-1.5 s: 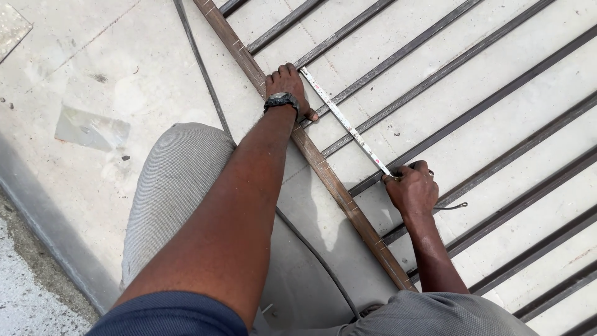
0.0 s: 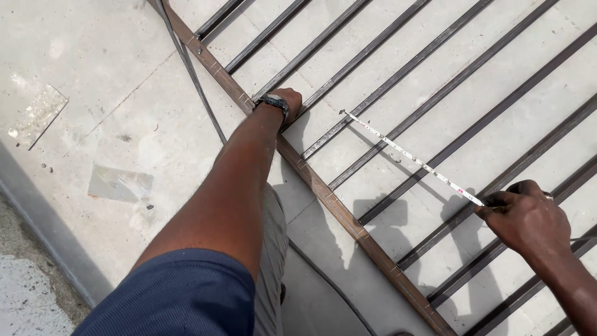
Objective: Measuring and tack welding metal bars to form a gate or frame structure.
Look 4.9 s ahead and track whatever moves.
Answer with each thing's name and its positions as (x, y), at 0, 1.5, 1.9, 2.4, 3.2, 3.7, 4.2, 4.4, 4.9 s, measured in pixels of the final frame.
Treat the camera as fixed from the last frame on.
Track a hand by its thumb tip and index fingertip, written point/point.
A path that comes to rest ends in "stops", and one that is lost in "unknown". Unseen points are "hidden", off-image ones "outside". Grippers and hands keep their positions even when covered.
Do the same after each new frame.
tape measure: (499, 203) (379, 158) (379, 159) (381, 159) (314, 96) (308, 89) (350, 115) (349, 121) (345, 122)
left hand: (286, 113)/(289, 108) (286, 114)/(262, 70) stops
right hand: (478, 215)/(494, 207) (365, 167)/(378, 161) (365, 167)/(379, 160) (367, 167)/(382, 160) (304, 105)/(315, 97) (299, 99)/(308, 90) (335, 123)/(350, 117) (336, 129)/(351, 122) (335, 131)/(347, 123)

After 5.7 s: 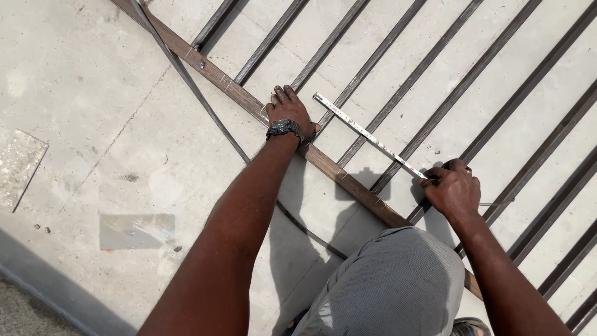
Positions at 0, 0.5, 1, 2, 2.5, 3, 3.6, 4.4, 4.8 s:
tape measure: (436, 176) (414, 170) (459, 195) (454, 202) outside outside outside outside outside
left hand: (317, 128)/(285, 86) (318, 128)/(285, 86) (318, 128)/(286, 85) (318, 127)/(286, 84) (322, 131)/(291, 88) (317, 129)/(288, 87) (326, 128)/(307, 86) (500, 280)/(488, 260) (501, 288)/(490, 267)
right hand: (421, 184)/(433, 174) (400, 176)/(414, 167) (440, 200)/(451, 192) (433, 203)/(447, 196) outside outside outside outside outside

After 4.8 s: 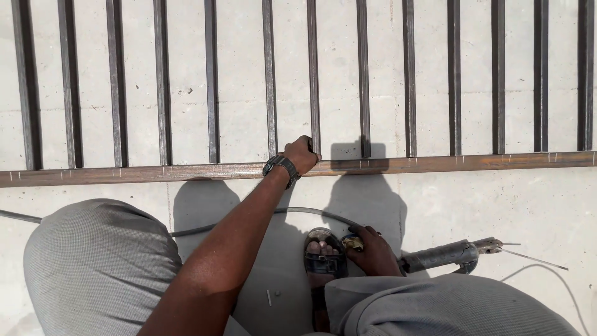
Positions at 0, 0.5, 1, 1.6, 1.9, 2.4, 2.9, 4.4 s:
tape measure: (353, 243) (356, 246) (350, 248) (353, 248) (355, 246) (353, 243) (353, 246) (364, 247)
welding electrode holder: (450, 255) (450, 255) (450, 255) (450, 255) hidden hidden hidden (533, 232)
left hand: (319, 157)/(308, 146) (319, 159)/(312, 153) (318, 159)/(311, 156) (318, 161)/(312, 155) (319, 158)/(315, 157) (319, 156)/(315, 154) stops
right hand: (348, 252)/(353, 229) (347, 251)/(353, 231) (346, 251)/(353, 230) (346, 250)/(354, 230) (348, 247)/(356, 227) (347, 246)/(355, 227) (346, 248)/(355, 227) (590, 254)/outside

